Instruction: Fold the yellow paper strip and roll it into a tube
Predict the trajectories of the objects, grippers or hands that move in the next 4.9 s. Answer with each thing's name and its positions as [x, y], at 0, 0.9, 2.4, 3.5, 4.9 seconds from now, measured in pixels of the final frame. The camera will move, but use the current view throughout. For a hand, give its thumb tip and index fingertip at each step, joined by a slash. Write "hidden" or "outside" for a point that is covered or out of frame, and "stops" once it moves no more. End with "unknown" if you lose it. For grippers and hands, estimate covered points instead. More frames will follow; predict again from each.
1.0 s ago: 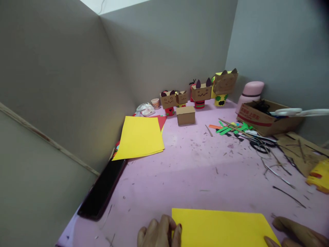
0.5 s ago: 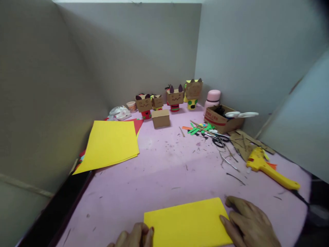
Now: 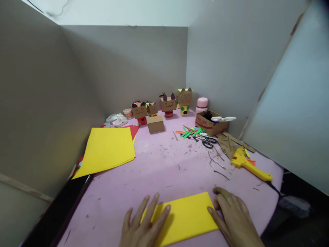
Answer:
folded yellow paper strip: [181, 219] [182, 218] [181, 223] [182, 221] [179, 240]
left hand: [162, 233]/[174, 216] [162, 242]/[184, 235] outside [154, 232]/[153, 203] [122, 237]/[120, 203]
right hand: [212, 208]/[217, 210] [192, 243]/[177, 230] outside/[197, 233] [212, 211]/[200, 191] unknown

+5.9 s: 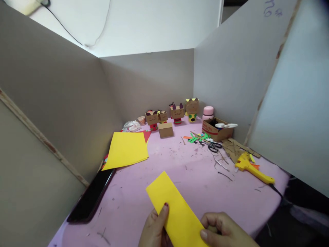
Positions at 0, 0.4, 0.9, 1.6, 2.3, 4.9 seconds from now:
folded yellow paper strip: [178, 216] [187, 225] [178, 209] [185, 211] [195, 202] hidden
left hand: [172, 203]/[174, 203] [176, 201]/[179, 201] [182, 211]/[188, 208] [184, 203]/[194, 211] [184, 215]/[186, 195] unknown
right hand: [201, 231]/[204, 240] [197, 220]/[192, 237] [202, 228]/[202, 240] [204, 212]/[202, 217] [192, 206]/[188, 186] [199, 140]/[197, 130]

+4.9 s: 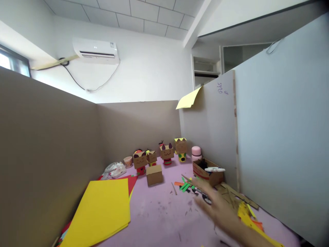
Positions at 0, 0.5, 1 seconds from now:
pale yellow paper sheet: [189, 100] [181, 139] [181, 142]
right hand: [194, 196]/[190, 180] [186, 132]/[188, 131] [189, 152]/[191, 137]

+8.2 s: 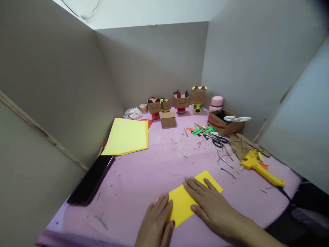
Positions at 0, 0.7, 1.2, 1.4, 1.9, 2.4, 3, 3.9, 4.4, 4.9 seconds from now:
left hand: [169, 219]/[172, 201] [169, 232]/[169, 211] [169, 223]/[172, 205] [160, 222]/[170, 203] [165, 233]/[172, 204] [165, 239]/[178, 199] [157, 219]/[173, 201] [163, 217]/[171, 210] [158, 203]/[163, 197] [167, 233]/[169, 215]

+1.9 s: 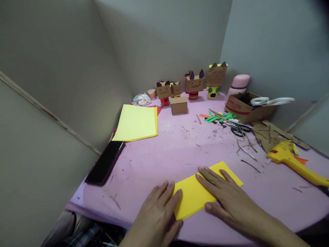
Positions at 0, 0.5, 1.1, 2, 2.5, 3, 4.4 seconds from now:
left hand: [175, 220]/[182, 193] [176, 226]/[189, 188] [167, 206]/[184, 190] [173, 204]/[182, 199] [168, 191]/[173, 185] [178, 220]/[179, 204] [171, 219]/[173, 193]

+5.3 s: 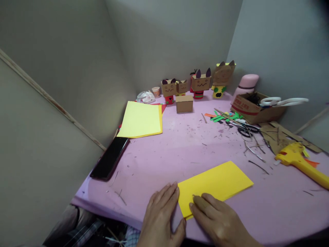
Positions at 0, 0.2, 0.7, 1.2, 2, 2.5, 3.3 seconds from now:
left hand: [177, 219]/[180, 191] [177, 219]/[180, 191] [177, 217]/[180, 190] [176, 211]/[180, 190] [176, 219]/[180, 191] [177, 218]/[181, 190] [180, 205]/[181, 190]
right hand: [205, 216]/[192, 207] [203, 214]/[191, 207] [204, 214]/[192, 209] [203, 217]/[193, 215] [204, 215]/[194, 215] [203, 216]/[193, 217] [204, 219]/[194, 218]

